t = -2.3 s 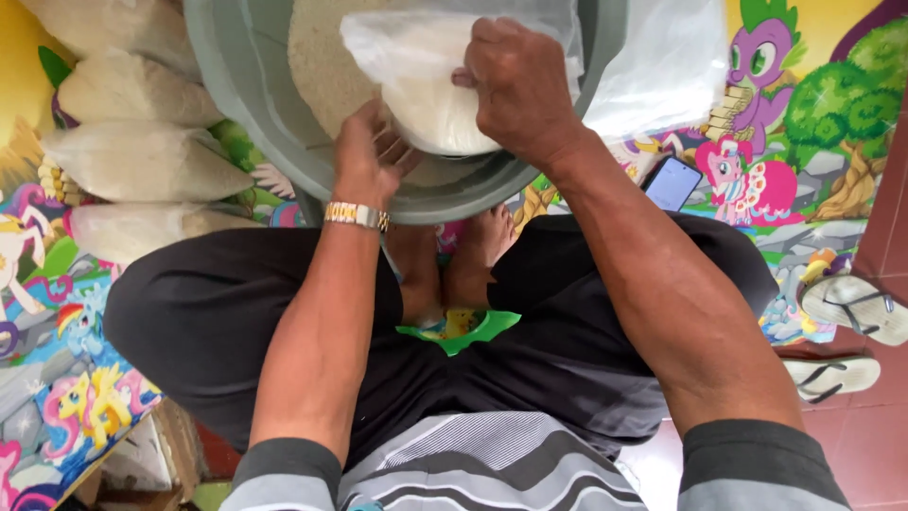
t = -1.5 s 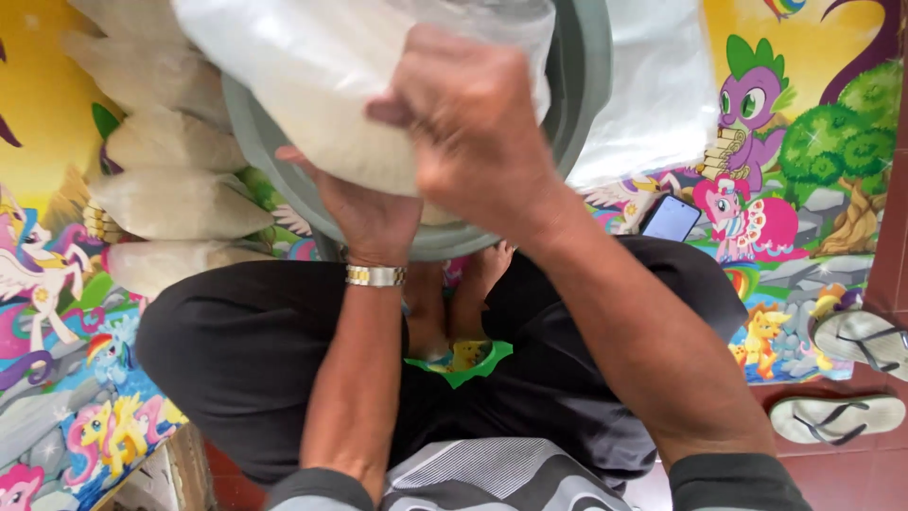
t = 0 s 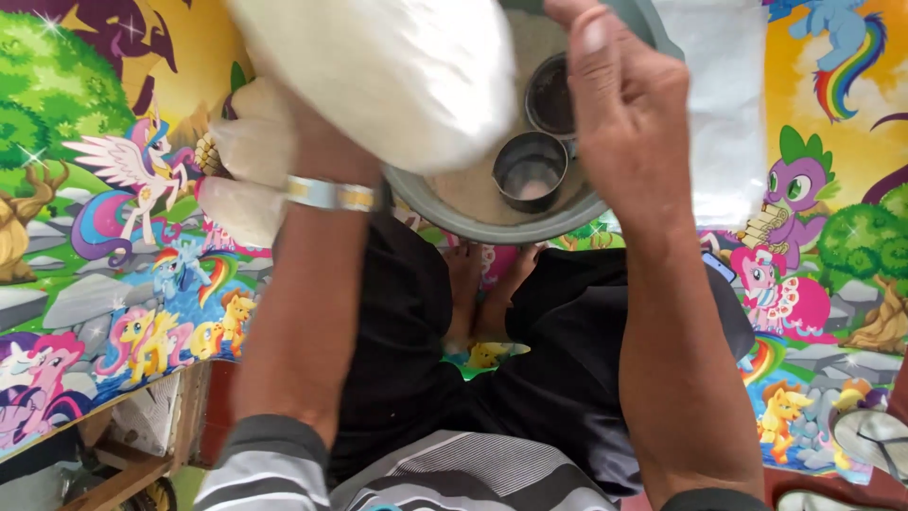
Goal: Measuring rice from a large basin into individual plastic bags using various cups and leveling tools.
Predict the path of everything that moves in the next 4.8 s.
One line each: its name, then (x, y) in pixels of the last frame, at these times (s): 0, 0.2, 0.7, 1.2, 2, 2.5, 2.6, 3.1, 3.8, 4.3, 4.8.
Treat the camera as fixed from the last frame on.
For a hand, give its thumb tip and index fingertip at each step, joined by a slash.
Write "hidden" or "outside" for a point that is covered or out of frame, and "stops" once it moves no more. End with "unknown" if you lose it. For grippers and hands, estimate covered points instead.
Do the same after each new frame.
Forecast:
clear plastic bag of rice: (390, 68) (201, 57) (172, 247) (223, 283) (243, 262) (230, 263) (221, 260) (193, 244) stops
green and white enamel mug: (556, 97) (556, 97) (556, 97) (556, 97) (556, 97) (556, 97) (556, 97) (556, 97) (551, 115) (545, 94) (579, 105)
left hand: (332, 261)/(369, 238) (316, 278)/(351, 257) (268, 321)/(299, 302) (246, 296)/(277, 285) (235, 262)/(257, 263) (233, 263)/(249, 273) (231, 260)/(247, 273) (246, 62)/(240, 23) outside (375, 46)/(366, 60) (384, 91)/(359, 90)
right hand: (577, 31)/(537, 6) (593, 52)/(600, 14) (714, 127)/(731, 113) (754, 215)/(760, 194) (806, 280)/(818, 259) (740, 255)/(758, 240) (724, 252)/(746, 236) (588, 218)/(586, 214) (549, 158)/(558, 162) (573, 101)/(567, 117) (542, 110)/(552, 116)

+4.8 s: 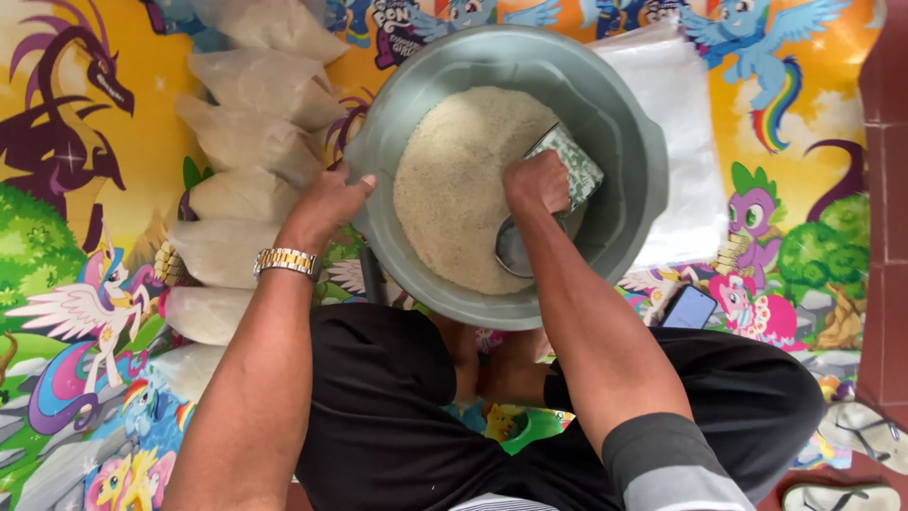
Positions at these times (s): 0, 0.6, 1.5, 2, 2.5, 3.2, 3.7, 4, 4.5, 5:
green and white enamel mug: (566, 166) (472, 136) (448, 156) (455, 184) (544, 151) (662, 172) (677, 164) (680, 161) (689, 157) (677, 163)
metal measuring cup: (514, 247) (514, 247) (514, 247) (514, 247) (520, 245) (464, 172) (502, 231) (463, 212) (491, 220) (484, 215)
left hand: (377, 180)/(345, 173) (370, 186)/(347, 165) (393, 196)/(410, 210) (421, 163)/(424, 187) (482, 229)/(472, 243) (437, 189)/(431, 175) (460, 222)/(474, 204) (428, 207)/(428, 189) (460, 223)/(460, 228) (458, 220)/(459, 219)
right hand: (526, 166)/(534, 169) (466, 166)/(470, 177) (443, 200)/(450, 205) (462, 203)/(481, 212) (566, 161)/(575, 193) (670, 186)/(662, 219) (687, 178)/(672, 200) (688, 174)/(680, 206) (696, 168)/(684, 199) (686, 170)/(696, 218)

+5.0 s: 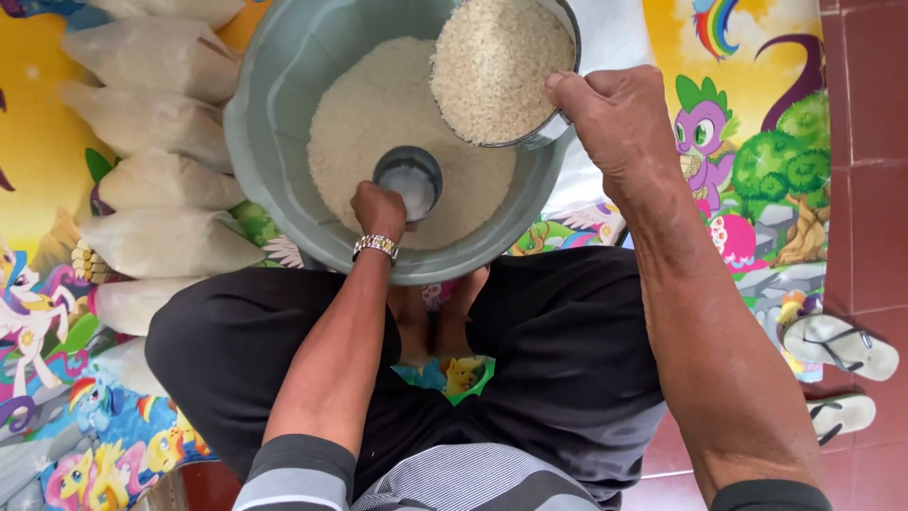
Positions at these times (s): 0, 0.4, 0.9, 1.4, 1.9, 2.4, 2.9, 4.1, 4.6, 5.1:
green and white enamel mug: (506, 70) (498, 86) (494, 81) (487, 79) (502, 62) (493, 71) (512, 60) (478, 83) (491, 77) (482, 81)
left hand: (388, 194)/(389, 192) (397, 205)/(400, 200) (394, 203)/(383, 190) (389, 206)/(384, 210) (342, 217)/(346, 215) (346, 218)/(351, 220) stops
right hand: (558, 84)/(579, 134) (550, 85)/(583, 137) (551, 71)/(577, 119) (547, 61)/(567, 112) (564, 36)/(586, 89) (556, 38)/(581, 90) (569, 26)/(595, 78) (522, 27)/(570, 83) (525, 22)/(574, 72) (513, 23)/(565, 75)

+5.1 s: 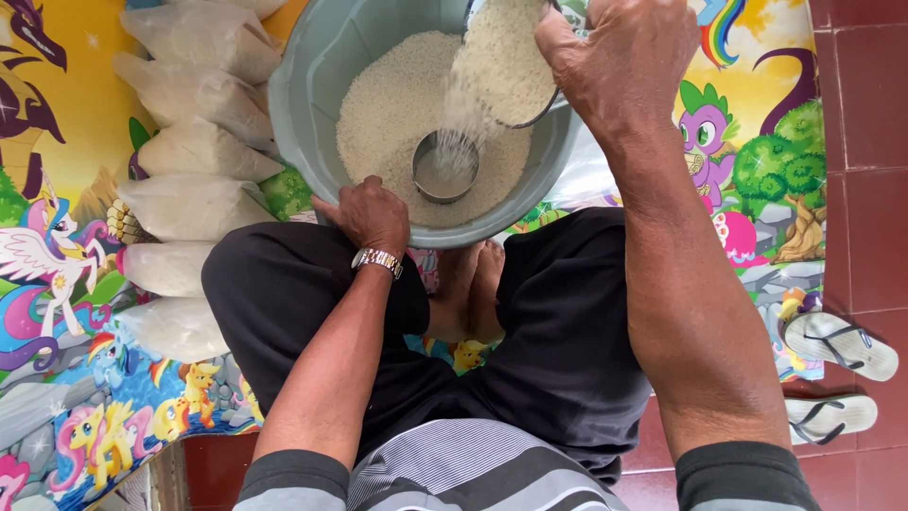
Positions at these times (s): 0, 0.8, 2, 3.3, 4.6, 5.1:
right hand: (551, 4)/(594, 52) (542, 7)/(576, 29) (541, 9)/(574, 32) unknown

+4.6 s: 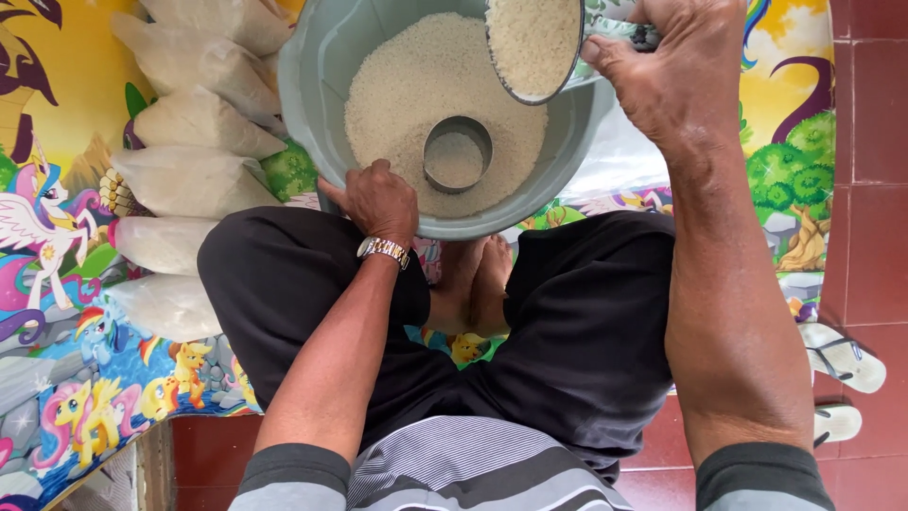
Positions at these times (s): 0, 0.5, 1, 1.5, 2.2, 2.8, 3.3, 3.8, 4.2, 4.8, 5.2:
green and white enamel mug: (546, 38) (550, 43) (546, 41) (543, 44) (534, 43) (544, 39) (535, 43) (525, 49) (535, 44) (535, 48) (528, 50)
right hand: (589, 46)/(609, 38) (593, 50)/(615, 48) (594, 49)/(623, 48) (590, 54)/(620, 58) (585, 51)/(612, 55) (591, 48)/(627, 49) (581, 55)/(610, 55) (568, 66)/(610, 69) (578, 55)/(616, 59) (577, 55)/(608, 52) (574, 57)/(597, 59)

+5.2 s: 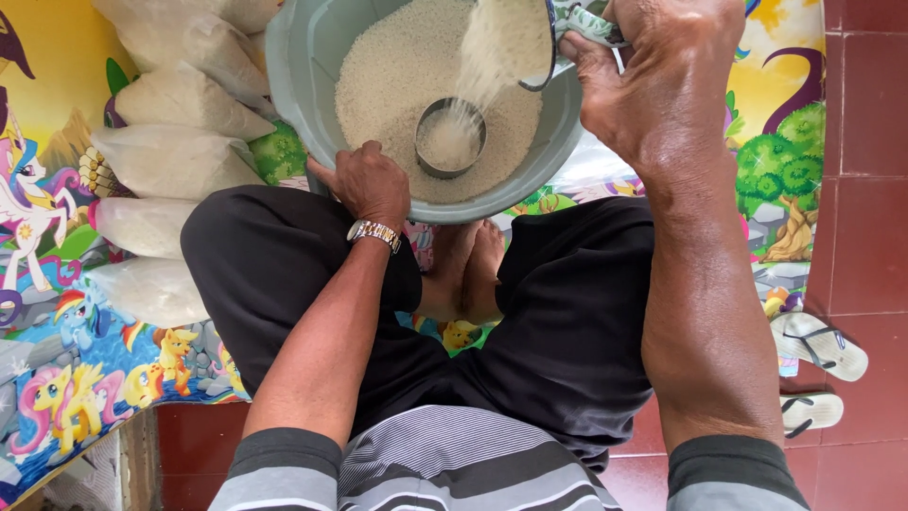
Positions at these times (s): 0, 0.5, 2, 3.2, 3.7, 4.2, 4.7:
green and white enamel mug: (531, 31) (529, 34) (518, 47) (533, 50) (533, 54) (522, 58) (531, 62)
right hand: (578, 40)/(602, 43) (575, 43)/(597, 32) (561, 50)/(574, 30) (579, 26)/(584, 23) (572, 25)/(582, 33) (561, 40)/(561, 36) (572, 49)/(570, 33)

